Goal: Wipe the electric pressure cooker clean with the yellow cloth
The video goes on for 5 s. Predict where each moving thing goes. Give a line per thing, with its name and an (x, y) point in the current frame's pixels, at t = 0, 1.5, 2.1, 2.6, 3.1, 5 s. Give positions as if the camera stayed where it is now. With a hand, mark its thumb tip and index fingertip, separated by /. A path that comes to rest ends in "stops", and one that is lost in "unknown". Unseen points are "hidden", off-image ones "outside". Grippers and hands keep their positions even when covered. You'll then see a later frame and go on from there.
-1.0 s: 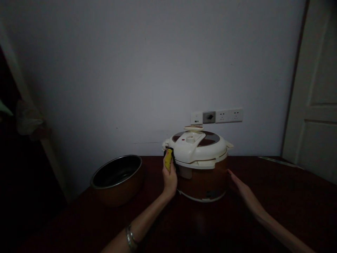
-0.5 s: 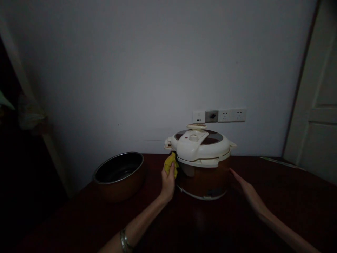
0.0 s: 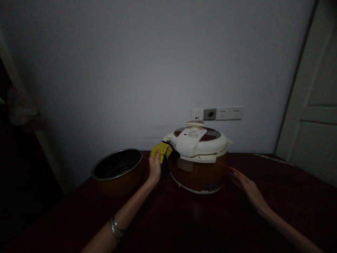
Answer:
yellow and black cloth: (163, 152) (229, 131) (238, 140) (234, 153) (218, 164) hidden
left hand: (162, 150)/(162, 149) (183, 150)/(176, 155) (184, 151)/(177, 158) (184, 151)/(177, 160) (184, 152)/(178, 160) (165, 136)/(166, 134)
right hand: (233, 173)/(228, 167) (226, 133)/(227, 130) (233, 141)/(235, 139) (229, 155)/(230, 150) (221, 175)/(218, 161) unknown

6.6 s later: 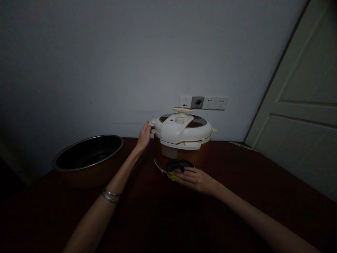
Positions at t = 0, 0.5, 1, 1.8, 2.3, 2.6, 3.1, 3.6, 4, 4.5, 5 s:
yellow and black cloth: (177, 170) (193, 181) (183, 206) (155, 146) (156, 156) (157, 162) (158, 156) (162, 165) (186, 179) (188, 164) (195, 206)
left hand: (150, 124)/(149, 121) (146, 127)/(145, 116) (170, 197)/(170, 189) (153, 139)/(157, 141) unknown
right hand: (186, 181)/(176, 182) (198, 186)/(192, 176) (189, 186)/(180, 183) (223, 179)/(213, 180) (223, 179)/(212, 181) (222, 180)/(212, 182) (221, 181)/(212, 182) (222, 183)/(212, 183) (222, 185)/(210, 186) (223, 188)/(212, 187) (191, 206)/(185, 188)

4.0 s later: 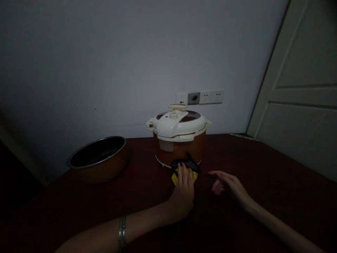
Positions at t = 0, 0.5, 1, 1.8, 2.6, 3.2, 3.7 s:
yellow and black cloth: (185, 171) (185, 156) (191, 192) (208, 157) (171, 186) (141, 153) (150, 152)
left hand: (189, 187)/(190, 168) (184, 167)/(193, 158) (180, 187)/(189, 177) (148, 161)/(150, 156) (160, 170)/(163, 166) (144, 152)/(141, 149) (156, 150)/(156, 147)
right hand: (216, 172)/(207, 175) (217, 175)/(209, 175) (188, 192)/(183, 177) (206, 155)/(205, 155) (170, 181)/(169, 179) (196, 177)/(193, 173) (205, 178)/(202, 177)

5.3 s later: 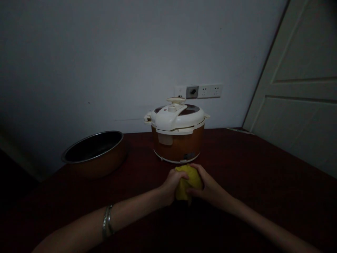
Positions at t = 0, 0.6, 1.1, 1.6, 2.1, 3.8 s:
yellow and black cloth: (188, 182) (188, 174) (188, 172) (185, 172) (191, 178) (225, 162)
right hand: (188, 186)/(189, 166) (189, 163)/(193, 163) (190, 159)/(194, 163) (186, 159)/(191, 163) (190, 164)/(197, 167) (201, 109)/(201, 121)

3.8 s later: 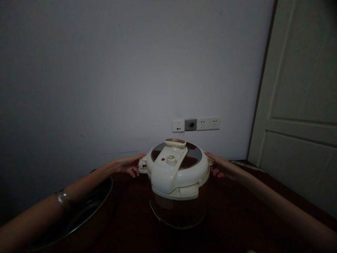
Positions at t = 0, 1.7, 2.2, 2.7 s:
orange pressure cooker with white lid: (178, 181) (184, 185) (183, 185) (182, 187)
left hand: (147, 155)/(148, 168) (169, 194)/(183, 214) (168, 194)/(180, 208) (169, 202)/(175, 209)

